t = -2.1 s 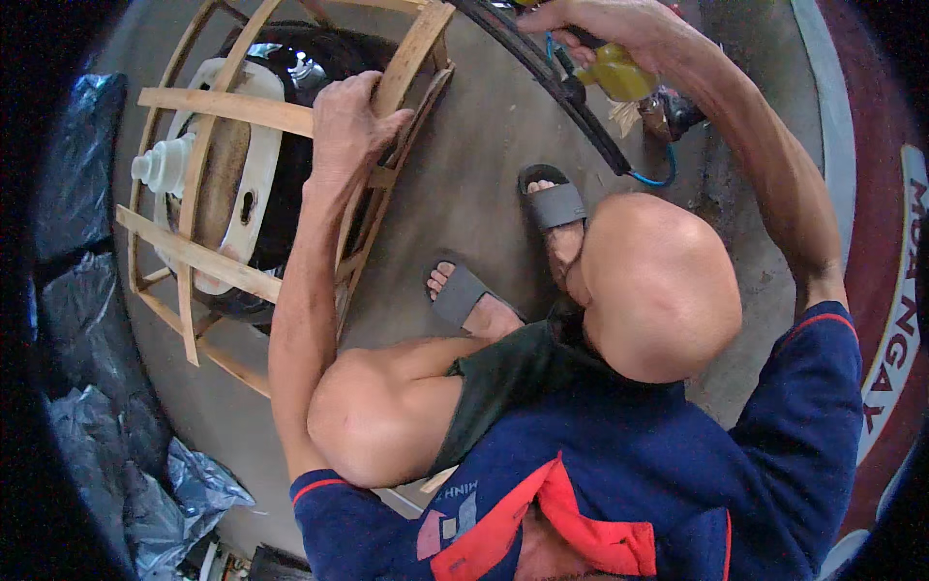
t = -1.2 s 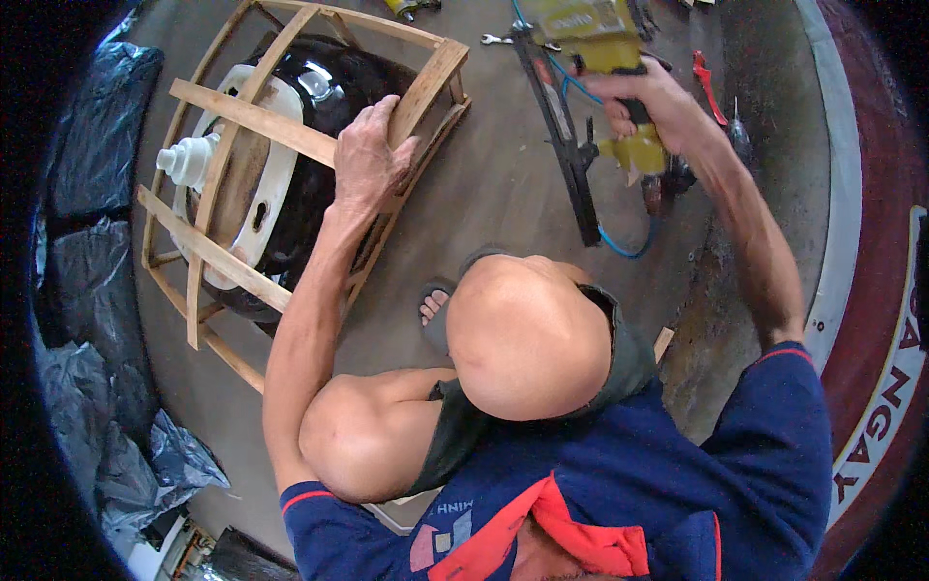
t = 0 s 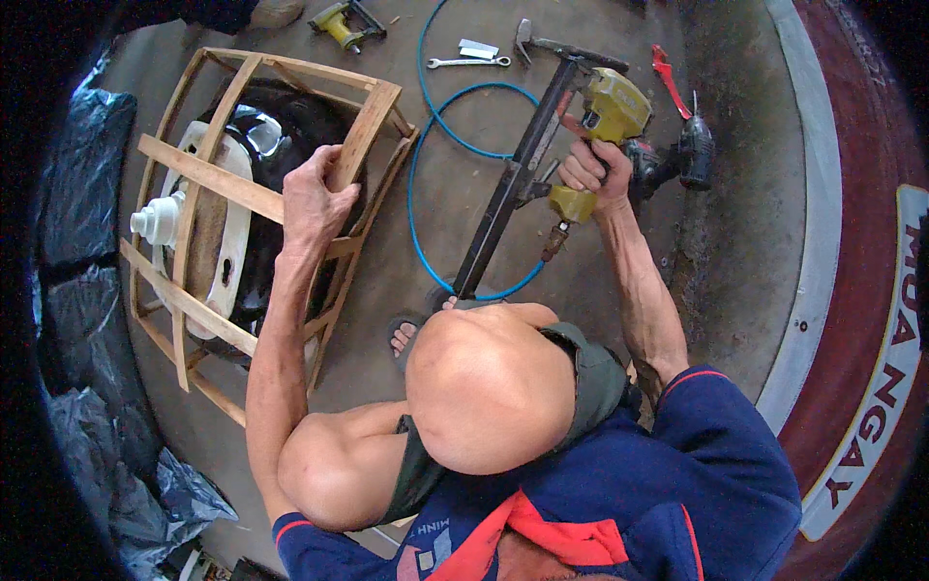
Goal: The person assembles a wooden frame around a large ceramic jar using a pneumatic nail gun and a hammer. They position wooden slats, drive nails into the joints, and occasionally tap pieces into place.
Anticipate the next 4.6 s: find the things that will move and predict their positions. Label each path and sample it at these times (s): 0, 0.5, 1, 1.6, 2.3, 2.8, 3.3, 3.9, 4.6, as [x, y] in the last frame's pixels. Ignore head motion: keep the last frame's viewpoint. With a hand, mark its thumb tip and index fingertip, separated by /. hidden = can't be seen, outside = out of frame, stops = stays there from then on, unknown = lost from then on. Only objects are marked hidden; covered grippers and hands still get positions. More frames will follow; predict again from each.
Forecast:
yellow pneumatic nail gun: [584, 145] [579, 148] [581, 136] [566, 121] [468, 98] [469, 91] [452, 87] [469, 88] [484, 103]
left hand: [351, 184]/[341, 145] [383, 125]/[374, 108] [372, 117]/[359, 101] [396, 122]/[373, 96] [389, 125]/[366, 118] [391, 123]/[369, 118] [392, 120]/[366, 117] stops
right hand: [600, 143]/[561, 119] [595, 147]/[559, 126] [585, 138]/[554, 124] [568, 123]/[543, 113] [459, 118]/[484, 121] [459, 115]/[471, 108] [439, 102]/[463, 93] [442, 102]/[477, 95] [456, 102]/[480, 105]

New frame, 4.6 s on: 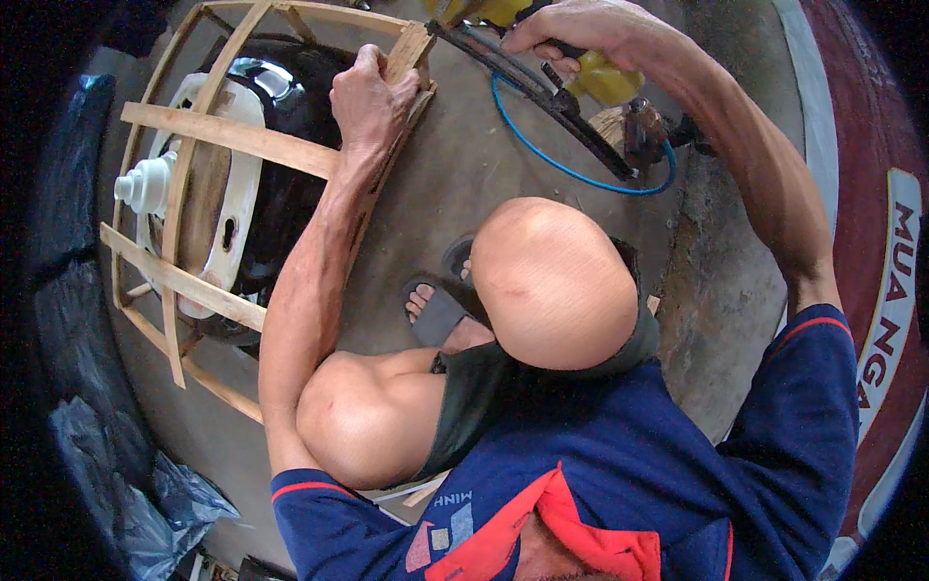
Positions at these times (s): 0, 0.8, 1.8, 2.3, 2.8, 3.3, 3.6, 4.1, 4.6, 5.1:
yellow pneumatic nail gun: [544, 51] [598, 80] [598, 96] [605, 95] [612, 90] [598, 105] [523, 139] [505, 154] [509, 149] [505, 158]
silver nail strips: [499, 9] [499, 9] [499, 9] [499, 9] [499, 9] [499, 9] [499, 9] [489, 12] [519, 11] [548, 41]
left hand: [412, 69]/[382, 66] [406, 52]/[397, 41] [415, 48]/[393, 25] [415, 39]/[393, 30] [405, 27]/[393, 22] [545, 169]/[521, 144] [492, 170]/[490, 167] [496, 212]/[495, 195] stops
right hand: [514, 47]/[541, 52] [595, 86]/[566, 73] [589, 95]/[572, 85] [600, 96]/[581, 85] [617, 92]/[581, 79] [610, 104]/[576, 86] [526, 134]/[504, 151] [500, 17]/[503, 13] [516, 11]/[523, 19] [554, 29]/[548, 22]

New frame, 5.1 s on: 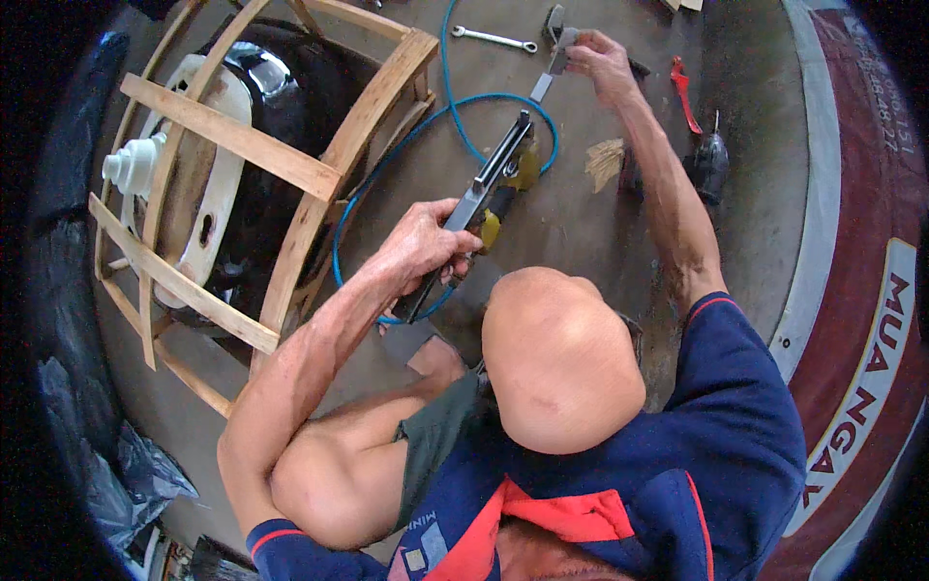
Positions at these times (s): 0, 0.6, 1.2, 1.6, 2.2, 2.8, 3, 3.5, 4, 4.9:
yellow pneumatic nail gun: [491, 186] [487, 200] [503, 183] [482, 198] [553, 110] [552, 79] [549, 70] [535, 102] [602, 84] [525, 60]
silver nail strips: [555, 65] [528, 99] hidden hidden hidden hidden hidden hidden hidden hidden
left hand: [477, 244]/[479, 226] [484, 247]/[484, 231] [495, 239]/[491, 229] [475, 238]/[481, 221] [501, 195]/[525, 149] [439, 127]/[464, 122] [437, 106]/[468, 117] [481, 89]/[500, 112] [398, 115]/[381, 87] [398, 95]/[389, 83]
right hand: [562, 53]/[558, 44] [526, 144]/[506, 136] [439, 130]/[401, 65] [217, 236]/[117, 252] [582, 102]/[553, 107] [559, 67]/[555, 89] [543, 80]/[543, 104] [529, 108]/[530, 128] [584, 105]/[585, 103] [503, 63]/[525, 70]

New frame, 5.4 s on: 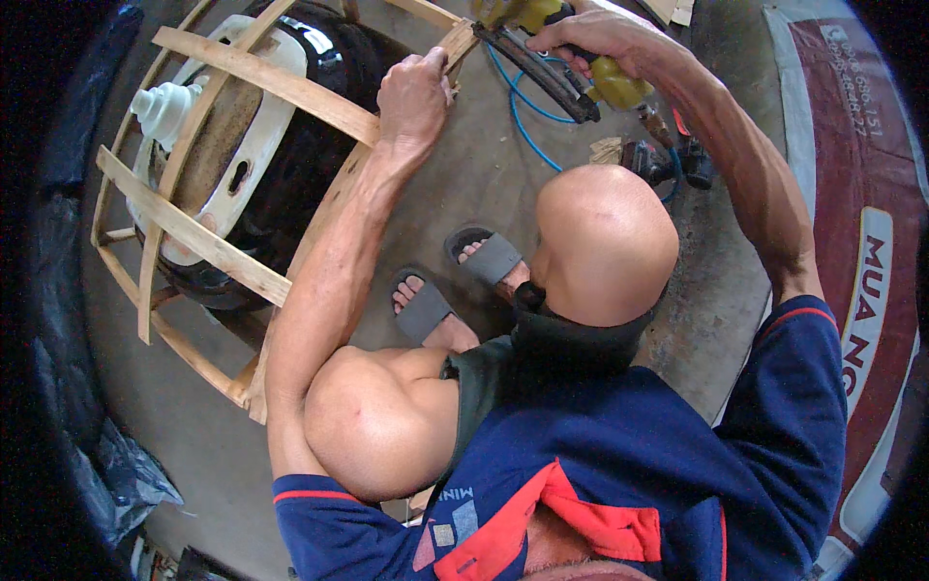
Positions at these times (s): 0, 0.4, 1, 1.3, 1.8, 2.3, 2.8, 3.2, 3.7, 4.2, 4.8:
yellow pneumatic nail gun: [555, 44] [554, 38] [541, 53] [544, 53] [577, 77] [545, 79] [534, 111] [541, 121] [536, 125] [537, 138] [521, 145]
left hand: [444, 74]/[439, 62] [444, 75]/[440, 63] [442, 76]/[431, 58] [445, 76]/[434, 59] [393, 87]/[373, 69] [359, 183]/[344, 152] [363, 176]/[350, 148] stops
right hand: [537, 45]/[563, 56] [533, 48]/[558, 53] [516, 63]/[551, 67] [517, 63]/[550, 69] [560, 81]/[587, 95] [521, 79]/[541, 87] [492, 99]/[521, 108] [487, 99]/[512, 107] [487, 100]/[507, 107] [487, 113]/[510, 123] [470, 126]/[499, 134]

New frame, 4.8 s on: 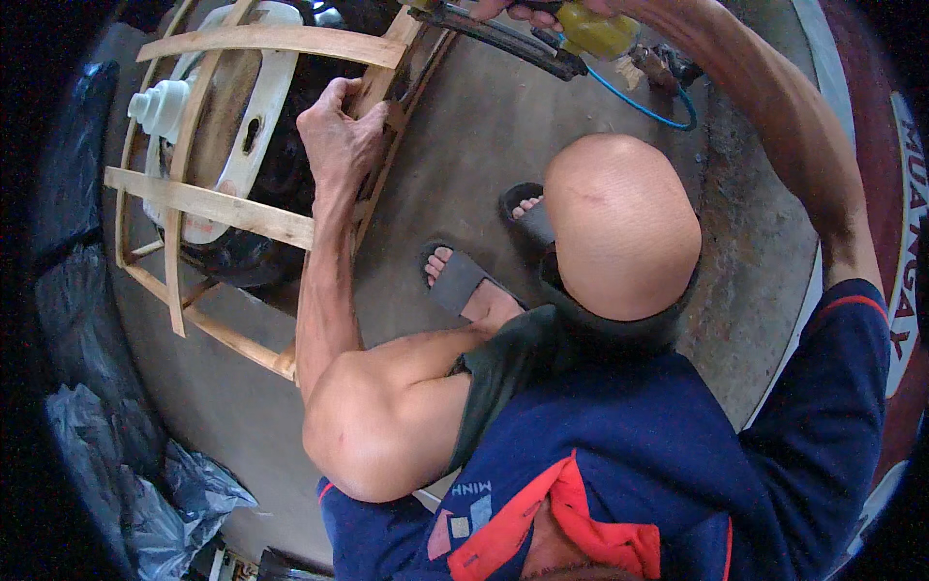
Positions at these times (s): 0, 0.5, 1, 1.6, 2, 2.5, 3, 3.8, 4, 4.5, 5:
yellow pneumatic nail gun: [537, 23] [515, 36] [541, 49] [501, 92] [477, 80] [453, 81] [486, 106] [435, 133] [432, 127] [410, 155] [392, 177]
left hand: [380, 104]/[359, 84] [376, 103]/[356, 87] [374, 138]/[344, 107] [357, 162]/[341, 137] [359, 162]/[337, 140] [335, 300]/[306, 286] [318, 302]/[302, 287] [319, 310]/[303, 299] stops
right hand: [479, 15]/[512, 17] [468, 38]/[503, 40] [471, 47]/[508, 44] [443, 90]/[474, 88] [458, 96]/[483, 90] [444, 96]/[480, 88] [440, 107]/[461, 102] [416, 158]/[452, 147] [415, 159]/[454, 145] [406, 202]/[432, 183] [393, 224]/[425, 211]

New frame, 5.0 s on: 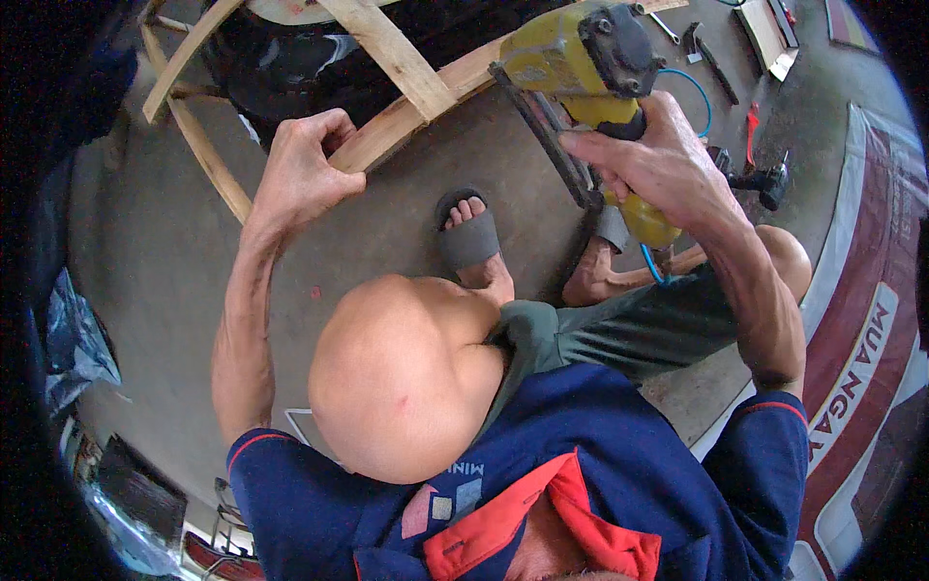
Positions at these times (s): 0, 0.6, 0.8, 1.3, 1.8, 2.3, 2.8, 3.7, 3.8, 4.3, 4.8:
yellow pneumatic nail gun: [592, 105] [597, 108] [587, 106] [575, 138] [538, 162] [522, 161] [519, 166] [467, 187] [486, 173] [470, 186] [414, 212]
left hand: [353, 174]/[342, 152] [353, 174]/[342, 151] [354, 174]/[341, 148] [350, 187]/[327, 168] [335, 202]/[330, 178] [321, 209]/[316, 188] [324, 210]/[315, 189] [330, 208]/[320, 183] [335, 205]/[326, 178] [311, 248]/[242, 207] [330, 231]/[269, 198]
right hand: [565, 141]/[587, 152] [573, 145]/[579, 140] [572, 148]/[581, 141] [557, 187]/[559, 151] [517, 217]/[538, 210] [499, 216]/[525, 217] [489, 219]/[507, 202] [453, 250]/[470, 220] [473, 238]/[487, 208] [460, 244]/[461, 201] [411, 272]/[418, 225]

